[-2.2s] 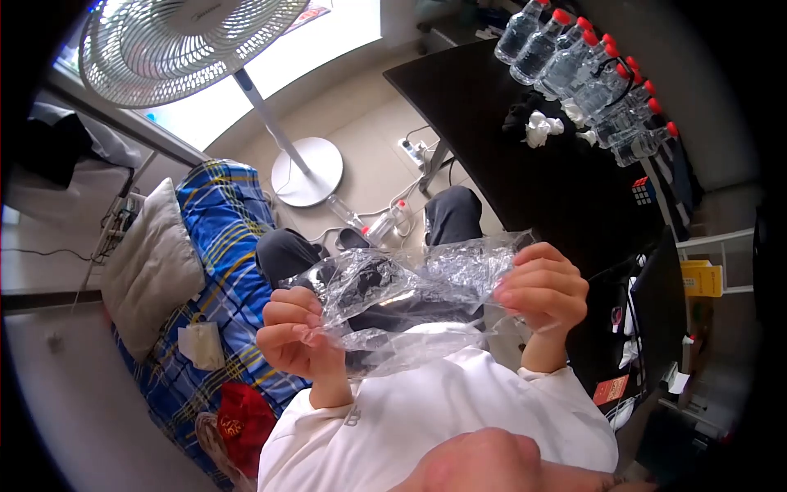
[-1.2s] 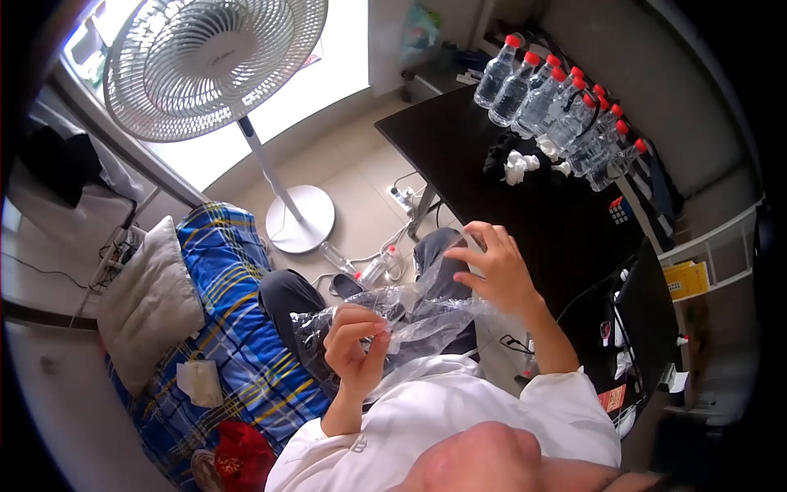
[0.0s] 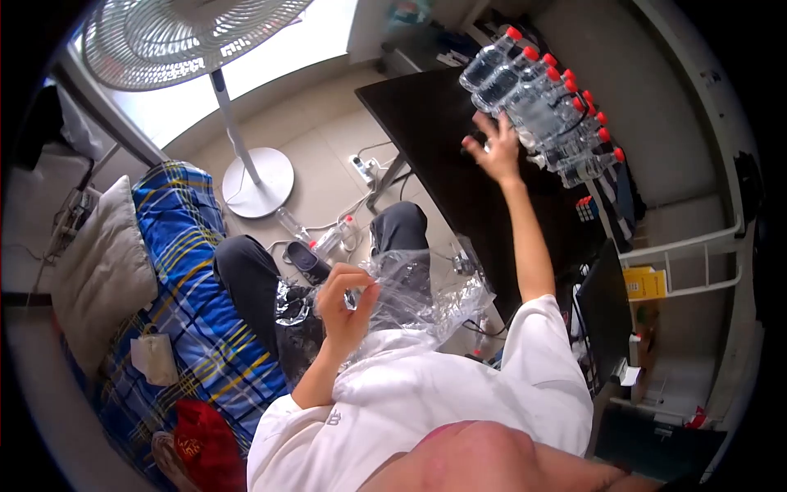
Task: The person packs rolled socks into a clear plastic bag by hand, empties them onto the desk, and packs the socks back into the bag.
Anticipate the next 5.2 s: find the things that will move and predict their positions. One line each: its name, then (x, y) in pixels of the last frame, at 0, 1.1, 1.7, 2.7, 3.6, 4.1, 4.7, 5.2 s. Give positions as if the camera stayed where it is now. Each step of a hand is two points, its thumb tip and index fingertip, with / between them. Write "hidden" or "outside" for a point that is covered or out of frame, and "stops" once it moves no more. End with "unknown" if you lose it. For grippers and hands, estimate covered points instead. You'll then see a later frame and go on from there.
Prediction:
clear plastic bag: (406, 301) (422, 280) (408, 254) (443, 254) (460, 258) (438, 249) (437, 252) (432, 291)
bunch of black and white socks: hidden (519, 200) (525, 199) (556, 252) (487, 274) hidden hidden (384, 315)
left hand: (375, 285)/(368, 283) (388, 252)/(385, 250) (351, 228)/(347, 226) (377, 249)/(373, 243) (412, 277)/(411, 273) (405, 280)/(392, 271) (440, 303)/(431, 297) (434, 370)/(419, 344)
right hand: (469, 140)/(486, 116) (499, 200)/(524, 187) (513, 202)/(529, 189) (513, 283)/(541, 217) (471, 303)/(485, 278) (419, 308)/(414, 280) (423, 312)/(407, 296) (424, 343)/(432, 340)

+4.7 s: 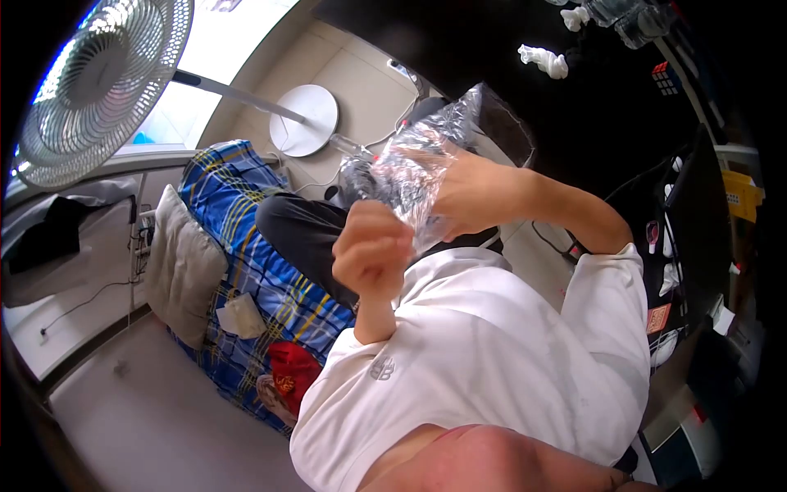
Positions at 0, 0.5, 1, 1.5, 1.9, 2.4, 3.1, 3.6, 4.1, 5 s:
clear plastic bag: (430, 166) (409, 230) (419, 159) (384, 157) (361, 173) (399, 152) (434, 142) (427, 124) (421, 101) (440, 109)
bunch of black and white socks: hidden (384, 257) (384, 216) (385, 195) (371, 198) (381, 194) (369, 195) (370, 186) (387, 180) (394, 185)
rolled white sock: (544, 60) (544, 60) (544, 60) (544, 60) (544, 60) (544, 60) (544, 60) (535, 55) (594, 55) (467, 3)
left hand: (414, 249)/(396, 245) (372, 353)/(350, 322) (363, 194)/(365, 184) (334, 199)/(367, 175) (330, 209)/(346, 172) (345, 194)/(364, 172) (328, 206)/(343, 174) (344, 193)/(356, 169) (366, 184)/(385, 169) (368, 185)/(391, 170)
right hand: (445, 238)/(422, 222) (427, 289)/(439, 282) (422, 205)/(408, 200) (344, 213)/(329, 210) (353, 239)/(322, 213) (408, 169)/(386, 170) unknown

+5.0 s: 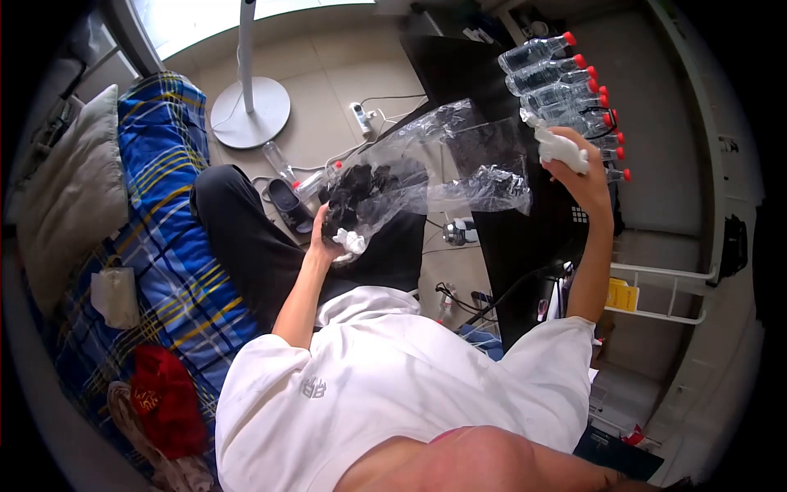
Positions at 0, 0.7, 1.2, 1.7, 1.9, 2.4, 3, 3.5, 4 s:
clear plastic bag: (424, 172) (426, 181) (426, 163) (432, 195) (430, 185) (418, 170) (424, 183) (411, 163) (415, 195)
bunch of black and white socks: (348, 215) (350, 222) (347, 217) (352, 224) (350, 223) (338, 221) (341, 219) (335, 219) (336, 230)
rolled white sock: (561, 149) (409, 175) hidden hidden hidden hidden hidden hidden hidden
rolled black sock: hidden (590, 164) (395, 167) hidden hidden hidden hidden hidden hidden
rolled white sock: (548, 156) (548, 156) (548, 156) (545, 155) (543, 128) (562, 101) (711, 352) hidden hidden
rolled black sock: hidden hidden hidden hidden hidden (557, 133) (697, 315) (691, 277) (389, 203)
left hand: (325, 204)/(350, 200) (329, 201)/(353, 197) (326, 201)/(350, 194) (335, 208)/(353, 197) (329, 201)/(353, 194) (321, 199)/(344, 184) (322, 197)/(346, 182) (320, 198)/(345, 184) (317, 201)/(341, 189)
right hand: (543, 161)/(542, 135) (582, 148)/(587, 134) (584, 132)/(586, 120) (536, 154)/(545, 145) (533, 130)/(541, 120) (556, 111)/(553, 102) (706, 327)/(717, 305) (700, 291)/(705, 259) (642, 255)/(633, 221)

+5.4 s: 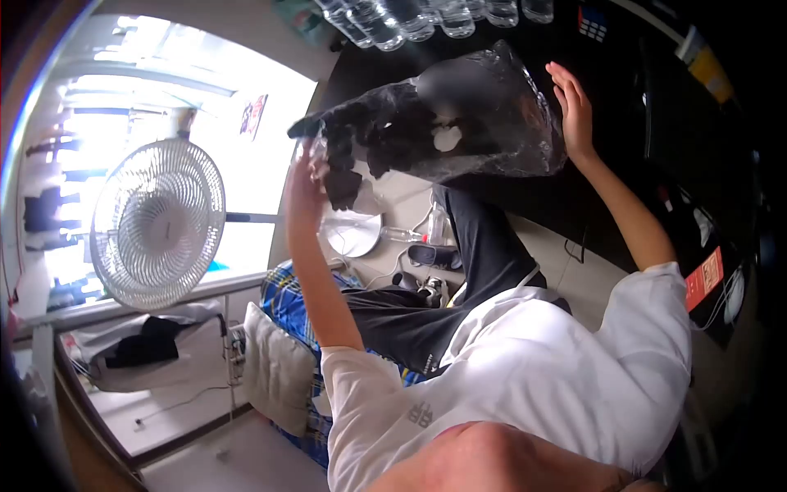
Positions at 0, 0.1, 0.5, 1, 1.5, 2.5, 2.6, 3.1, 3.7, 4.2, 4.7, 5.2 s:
clear plastic bag: (430, 123) (433, 118) (398, 70) (355, 36) (300, 139) (464, 247) (467, 239) (440, 248) (448, 241) (424, 244) stops
rolled black sock: hidden hidden hidden hidden hidden hidden hidden hidden hidden (510, 131) (514, 139) (498, 179)
left hand: (301, 154)/(312, 138) (288, 118)/(302, 102) (254, 10)/outside (160, 19)/outside (147, 245)/(133, 220) (387, 271)/(399, 258) (394, 264)/(402, 258) (456, 262)/(429, 229) (459, 254)/(452, 248) (401, 271)/(395, 269) (414, 265)/(411, 264) (416, 269)/(411, 267)
right hand: (566, 79)/(551, 63) (570, 77)/(557, 62) (547, 86)/(545, 65) (549, 89)/(549, 63) (512, 138)/(496, 110) (508, 139)/(497, 123) (508, 138)/(497, 122) (510, 138)/(498, 121) (509, 140)/(497, 123) (502, 139)/(496, 117) (510, 148)/(494, 124) (502, 176)/(474, 166)

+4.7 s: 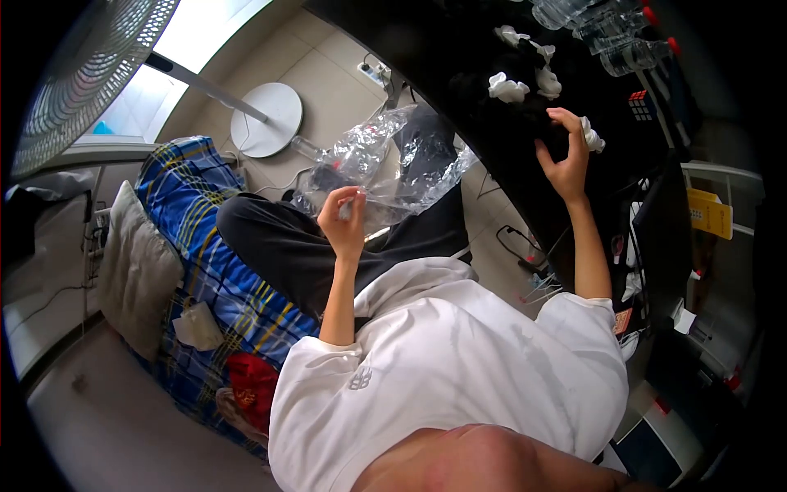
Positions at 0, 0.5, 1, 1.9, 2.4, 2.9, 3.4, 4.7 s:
clear plastic bag: (387, 170) (388, 171) (389, 180) (392, 179) (394, 178) (391, 181) (389, 169) (366, 159)
rolled black sock: (553, 135) (519, 158) (524, 148) (527, 146) (491, 154) (493, 149) (493, 133) (425, 95)
left hand: (359, 192)/(355, 189) (361, 198)/(356, 194) (373, 205)/(370, 202) unknown
right hand: (540, 138)/(549, 113) (519, 155)/(510, 132) (510, 158)/(525, 123) (509, 154)/(529, 120) (499, 178)/(500, 149) (505, 162)/(504, 141) (512, 150)/(512, 132) (453, 117)/(440, 82)

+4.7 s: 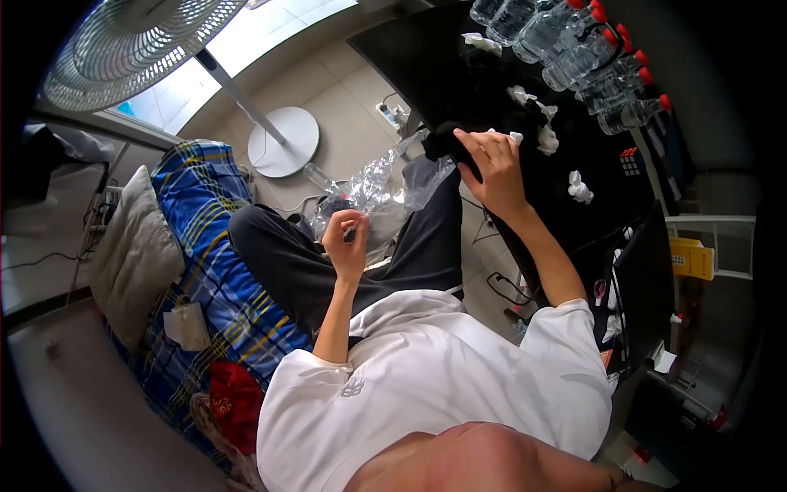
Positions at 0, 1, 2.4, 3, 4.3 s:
clear plastic bag: (384, 191) (388, 194) (392, 216) (404, 207) (414, 202)
rolled white sock: (504, 137) (478, 147) (390, 210) (389, 215) hidden
left hand: (364, 217)/(360, 215) (362, 219)/(358, 217) (367, 239)/(363, 233) (358, 228)/(355, 223) (366, 214)/(363, 212)
right hand: (464, 164)/(459, 132) (477, 156)/(485, 134) (437, 223)/(426, 212) (455, 212)/(446, 154) (495, 155)/(496, 129)

